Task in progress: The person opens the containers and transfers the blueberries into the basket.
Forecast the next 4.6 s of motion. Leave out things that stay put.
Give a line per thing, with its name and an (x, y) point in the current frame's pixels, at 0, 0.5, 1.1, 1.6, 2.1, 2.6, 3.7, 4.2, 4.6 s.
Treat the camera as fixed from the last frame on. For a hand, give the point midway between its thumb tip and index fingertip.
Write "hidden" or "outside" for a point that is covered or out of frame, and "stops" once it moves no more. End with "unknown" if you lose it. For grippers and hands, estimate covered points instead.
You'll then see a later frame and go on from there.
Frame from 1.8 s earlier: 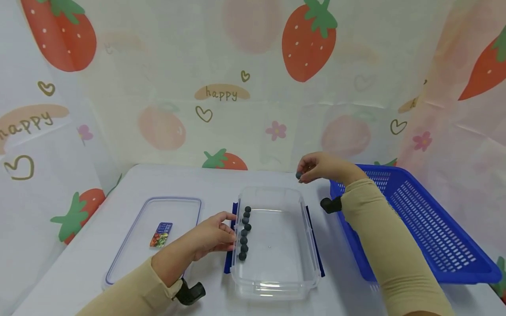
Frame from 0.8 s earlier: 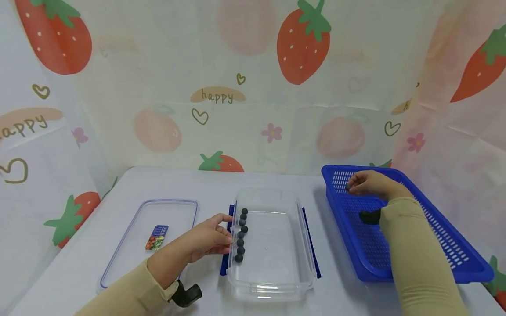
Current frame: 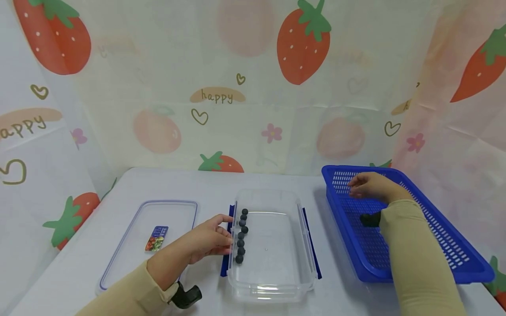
right hand: (341, 187) (319, 173) (274, 181) (251, 197) (245, 208) (245, 211) stops

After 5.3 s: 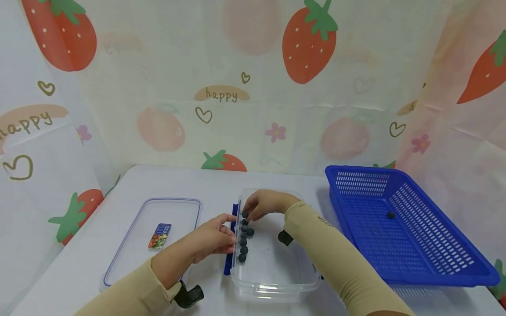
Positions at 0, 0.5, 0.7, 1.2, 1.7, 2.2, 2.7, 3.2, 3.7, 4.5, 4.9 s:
dark blueberry: (245, 214) (245, 211) (246, 209) (254, 201) (293, 187) (338, 187) (355, 192) (352, 196) (349, 201) stops
right hand: (244, 213) (244, 209) (245, 206) (253, 200) (289, 186) (329, 188) (346, 192) (347, 190) (331, 177) (269, 185) (255, 198)

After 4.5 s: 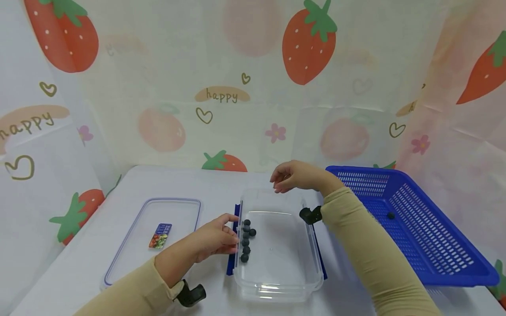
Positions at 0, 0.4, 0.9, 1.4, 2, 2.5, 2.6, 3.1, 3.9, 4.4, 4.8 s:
dark blueberry: (247, 222) (247, 222) (247, 222) (247, 222) (248, 222) (247, 213) (247, 211) (248, 209) (259, 188) (303, 170) (341, 175)
right hand: (270, 185) (255, 199) (248, 210) (247, 214) (247, 216) (246, 211) (245, 209) (245, 207) (256, 187) (298, 170) (332, 176)

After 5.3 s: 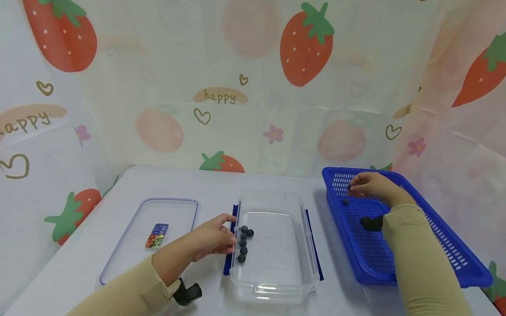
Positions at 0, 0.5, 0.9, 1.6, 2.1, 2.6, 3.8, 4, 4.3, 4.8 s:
dark blueberry: (250, 233) (250, 233) (250, 233) (250, 233) (250, 233) (250, 233) (251, 232) (251, 233) (249, 226) (246, 214)
right hand: (341, 187) (341, 187) (336, 179) (281, 177) (252, 200) (247, 215) (248, 227) (249, 227) (248, 222) (245, 211)

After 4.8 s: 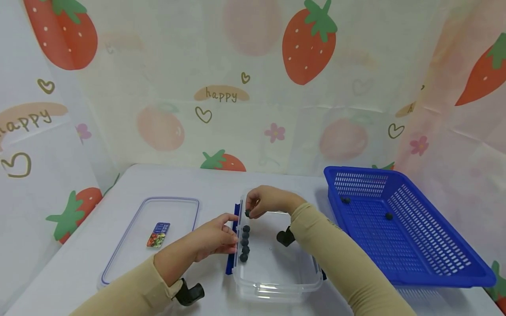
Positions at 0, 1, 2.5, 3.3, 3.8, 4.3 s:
dark blueberry: (247, 213) (305, 177) hidden hidden hidden hidden
right hand: (246, 210) (299, 177) (336, 182) (281, 179) (254, 195) (244, 209)

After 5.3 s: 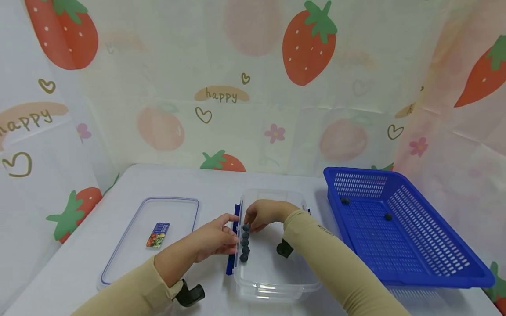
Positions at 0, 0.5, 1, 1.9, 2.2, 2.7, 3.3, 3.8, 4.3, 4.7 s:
dark blueberry: (246, 227) (246, 218) (246, 210) (294, 171) (325, 166) (348, 181) (350, 200) (350, 200) hidden hidden
right hand: (246, 222) (244, 214) (245, 207) (289, 171) (317, 167) (337, 181) (342, 186) (338, 175) (299, 172) (270, 187)

